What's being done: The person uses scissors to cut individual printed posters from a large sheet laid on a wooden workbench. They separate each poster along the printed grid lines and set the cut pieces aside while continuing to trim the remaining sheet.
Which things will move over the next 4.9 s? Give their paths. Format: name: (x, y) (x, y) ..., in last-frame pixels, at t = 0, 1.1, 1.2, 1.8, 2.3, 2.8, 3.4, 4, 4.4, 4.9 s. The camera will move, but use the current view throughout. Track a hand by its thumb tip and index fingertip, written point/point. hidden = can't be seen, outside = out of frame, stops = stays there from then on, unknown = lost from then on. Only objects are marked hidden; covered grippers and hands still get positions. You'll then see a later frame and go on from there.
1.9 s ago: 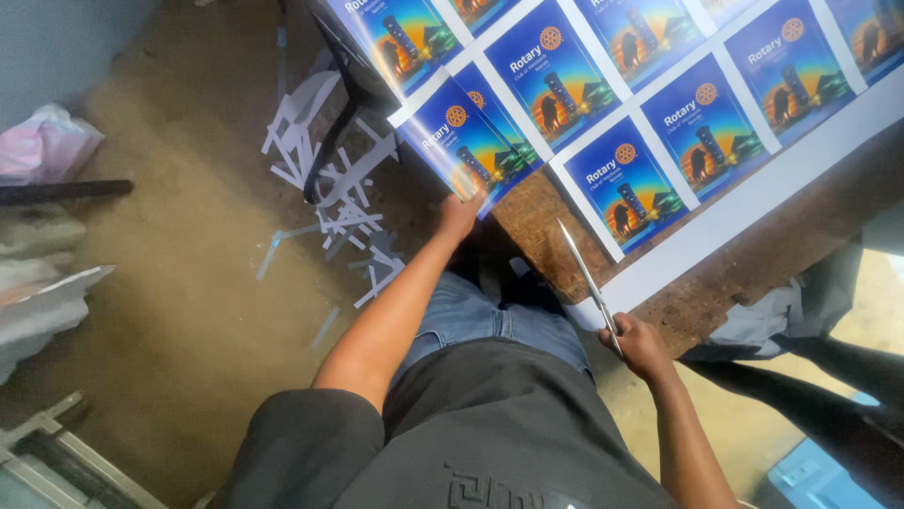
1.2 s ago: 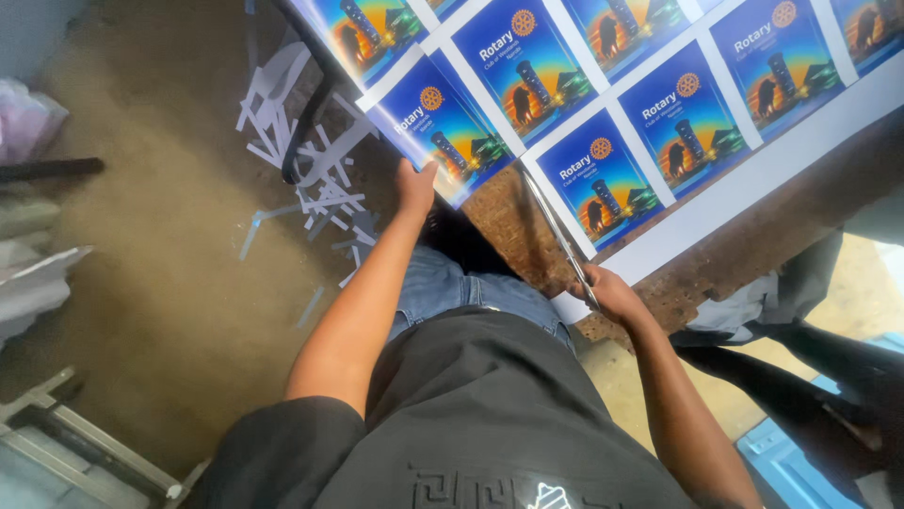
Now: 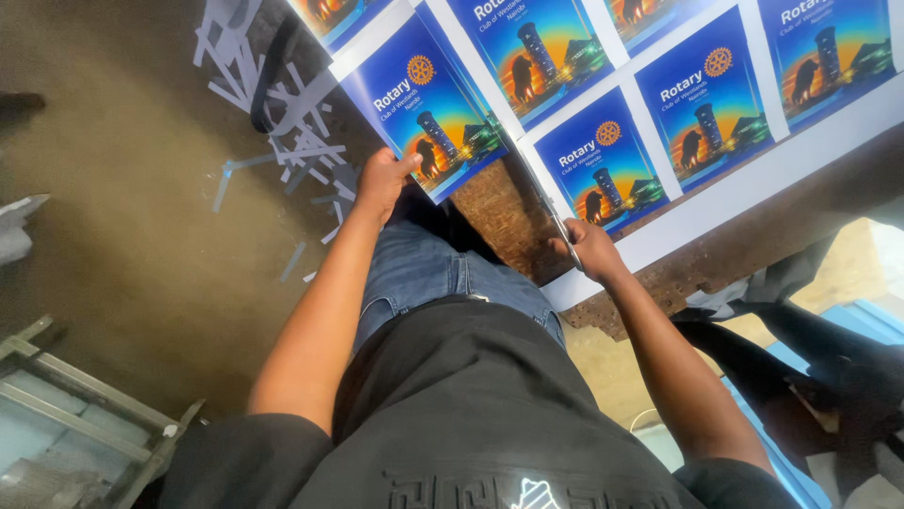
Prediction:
large metal scissors: (554, 215) (556, 217) (555, 215) (548, 204) (546, 197) (546, 197) (540, 184) (531, 169) (529, 171) (522, 157)
right hand: (549, 241)/(562, 241) (551, 246)/(563, 242) (551, 245)/(564, 242) (543, 233)/(555, 230) (538, 228)/(550, 223) (540, 225)/(554, 222) (532, 214)/(549, 210) (515, 193)/(535, 194) (512, 191)/(535, 196) (501, 179)/(531, 184)

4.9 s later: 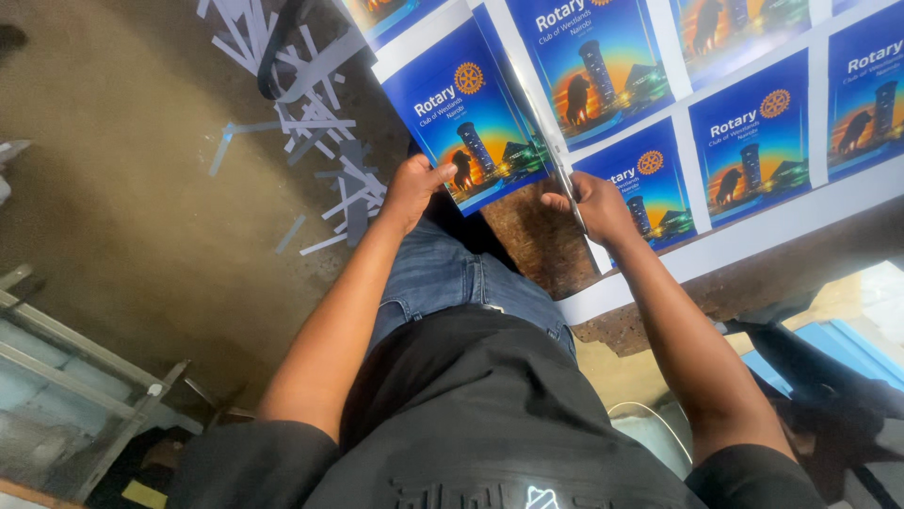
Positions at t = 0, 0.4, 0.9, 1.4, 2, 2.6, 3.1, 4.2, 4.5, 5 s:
large metal scissors: (562, 177) (558, 171) (552, 160) (545, 142) (541, 128) (542, 128) (552, 148) (549, 248) (522, 213) (524, 177)
stack of cut blue Rotary posters: (466, 117) (466, 118) (466, 120) (465, 120) (465, 118) (465, 121) (466, 133) outside outside outside
left hand: (460, 166)/(455, 158) (461, 167)/(456, 158) (462, 171)/(456, 163) (463, 169)/(456, 163) (465, 167)/(459, 161) (463, 170)/(456, 162) (450, 183)/(445, 171) outside outside outside
right hand: (538, 198)/(567, 204) (535, 195)/(564, 199) (531, 189)/(562, 193) (523, 167)/(552, 173) (517, 153)/(549, 160) (518, 154)/(545, 157) (522, 169)/(551, 175) (532, 278)/(559, 290) (497, 253)/(521, 272) (494, 215)/(518, 234)

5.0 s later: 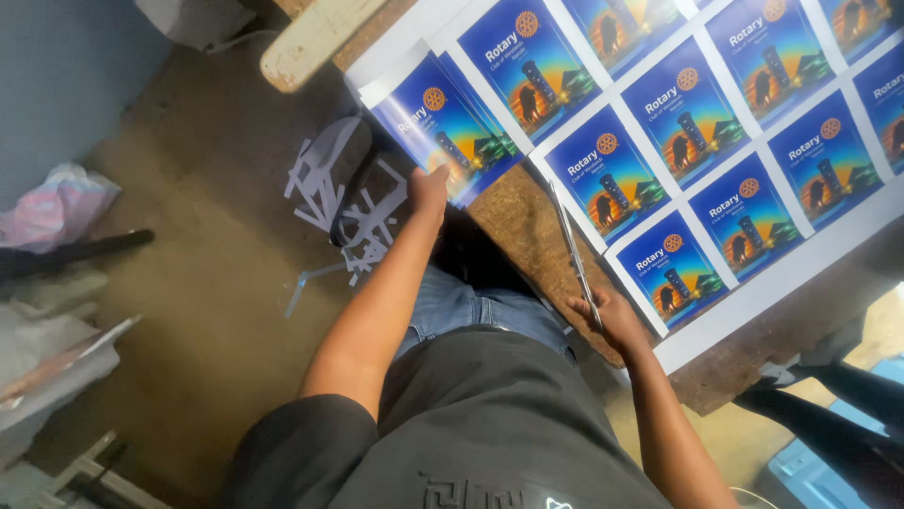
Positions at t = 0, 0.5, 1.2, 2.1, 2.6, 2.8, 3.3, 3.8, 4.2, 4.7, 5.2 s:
large metal scissors: (581, 271) (583, 233) (568, 216) (566, 216) (568, 217) (568, 216) (566, 217) (559, 209) (556, 205) (548, 194) (540, 181)
left hand: (446, 165)/(429, 169) (433, 172)/(424, 177) (436, 172)/(430, 165) (437, 172)/(433, 168) (437, 171)/(431, 175) (437, 168)/(434, 166) (435, 173)/(425, 183) (433, 182)/(425, 189) (439, 173)/(431, 178) stops
right hand: (566, 303)/(586, 315) (574, 250)/(590, 251) (558, 237)/(581, 240) (555, 237)/(581, 239) (561, 236)/(588, 238) (562, 235)/(584, 241) (561, 237)/(583, 240) (551, 229)/(563, 228) (545, 227)/(559, 226) (532, 215)/(556, 217) (524, 202)/(548, 204)

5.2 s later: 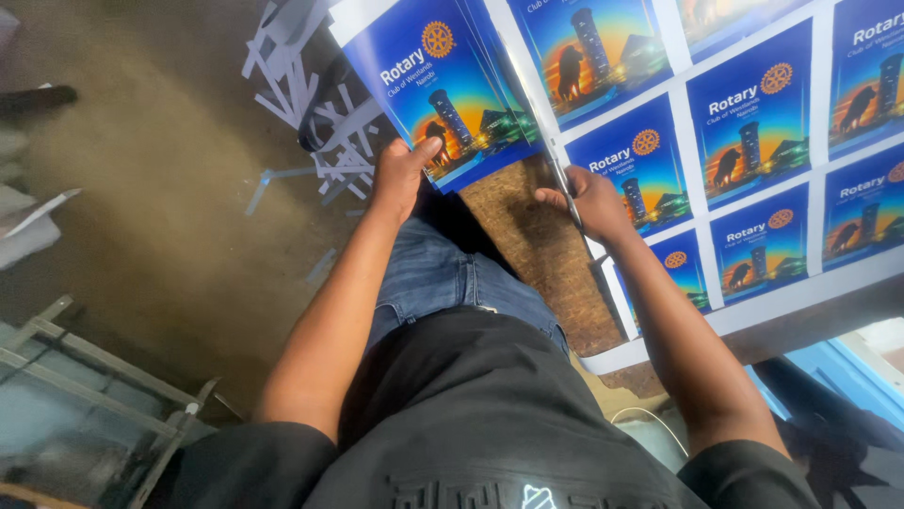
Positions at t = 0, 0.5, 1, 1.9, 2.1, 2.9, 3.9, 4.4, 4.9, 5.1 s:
large metal scissors: (559, 173) (555, 167) (548, 152) (546, 140) (538, 123) (532, 107) (554, 153) (555, 233) (530, 237) (520, 253)
stack of cut blue Rotary posters: (441, 92) (440, 89) (439, 90) (439, 92) (438, 90) (437, 88) (410, 53) outside outside outside
left hand: (442, 137)/(431, 141) (446, 137)/(438, 140) (446, 135)/(440, 140) (445, 142)/(435, 142) (446, 139)/(437, 137) (449, 132)/(442, 133) (405, 129)/(393, 115) outside outside (437, 88)/(439, 94)
right hand: (534, 195)/(562, 200) (531, 190)/(560, 197) (523, 180)/(554, 185) (516, 158)/(550, 164) (510, 142)/(543, 150) (505, 137)/(537, 138) (535, 198)/(569, 197) (533, 261)/(547, 259) (501, 265)/(504, 278) (494, 275)/(498, 294)

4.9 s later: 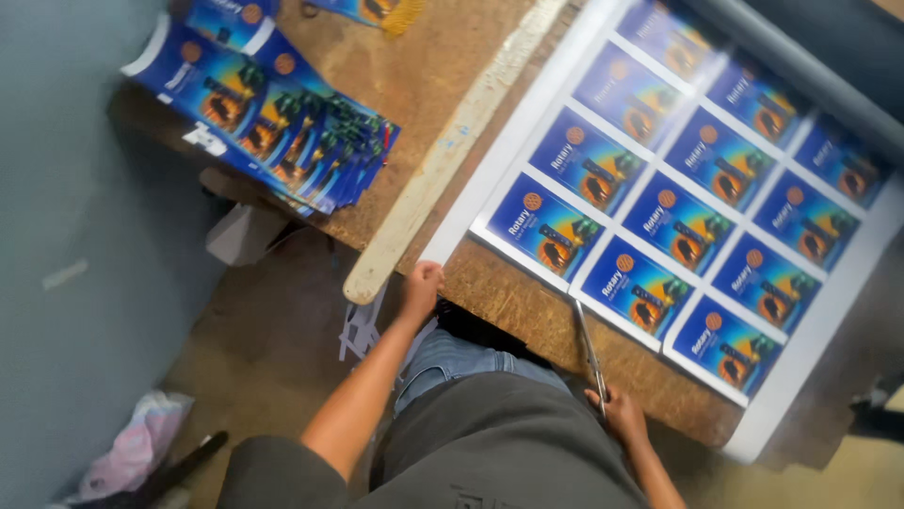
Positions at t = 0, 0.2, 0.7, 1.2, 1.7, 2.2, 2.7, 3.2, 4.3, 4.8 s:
large metal scissors: (593, 361) (594, 375) (662, 396) (726, 332) (707, 330) (693, 361) (700, 363) (706, 370) (794, 460) (770, 447)
large printed sheet of Rotary posters: (692, 205) (692, 205) (679, 223) (684, 225) (687, 221) (643, 265) (646, 273) (688, 283) (747, 344) (752, 365)
left hand: (439, 271)/(441, 270) (482, 303)/(484, 305) (514, 253)/(509, 258) (499, 253)/(490, 258) (496, 253)/(490, 258) (493, 317)/(489, 313) (470, 378)/(494, 385) (462, 398)/(472, 392) (708, 416)/(704, 422) (708, 422)/(705, 427)
right hand: (586, 391)/(596, 402) (587, 402)/(600, 416) (642, 429)/(650, 435) (712, 368)/(724, 365) (703, 369)/(718, 359) (690, 401)/(704, 389) (701, 404)/(710, 401) (717, 413)/(723, 406) (833, 497)/(834, 489) (799, 478)/(797, 468)

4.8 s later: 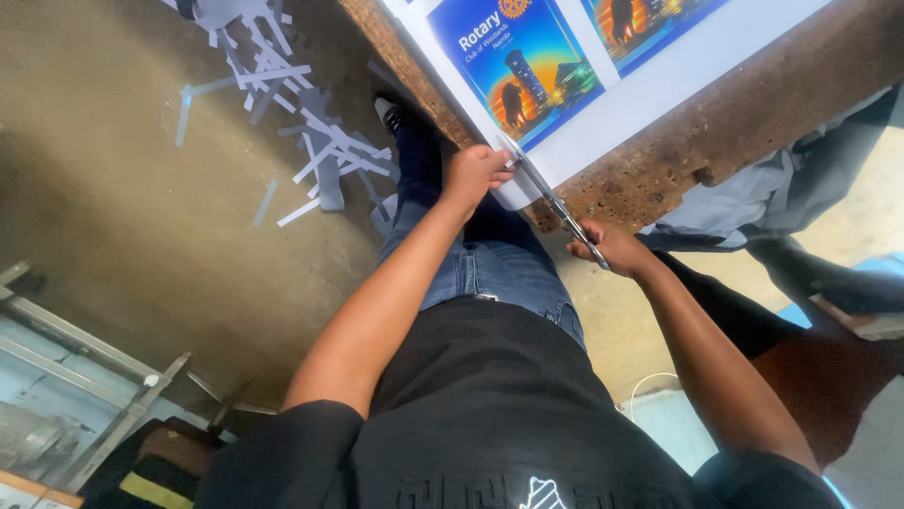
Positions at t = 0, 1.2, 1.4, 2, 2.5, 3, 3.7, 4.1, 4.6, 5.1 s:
large metal scissors: (561, 209) (553, 208) (547, 198) (538, 189) (531, 183) (524, 171) (515, 162) (514, 161) (506, 146) (505, 143)
large printed sheet of Rotary posters: (593, 49) (590, 29) (587, 28) (581, 33) (577, 31) (579, 33) (577, 30) (575, 28) (571, 25) (568, 17)
left hand: (508, 154)/(504, 162) (508, 158)/(504, 168) (510, 154)/(506, 163) (511, 156)/(506, 167) (511, 159)/(505, 171) (510, 162)/(501, 173) (506, 166)/(494, 179) stops
right hand: (566, 249)/(575, 243) (562, 251)/(574, 246) (549, 234)/(561, 229) (537, 224)/(549, 223) (531, 222)/(544, 220) (519, 213)/(536, 214) (507, 209)/(527, 208) (512, 205)/(535, 207) (507, 190)/(527, 188) (507, 186)/(525, 183)

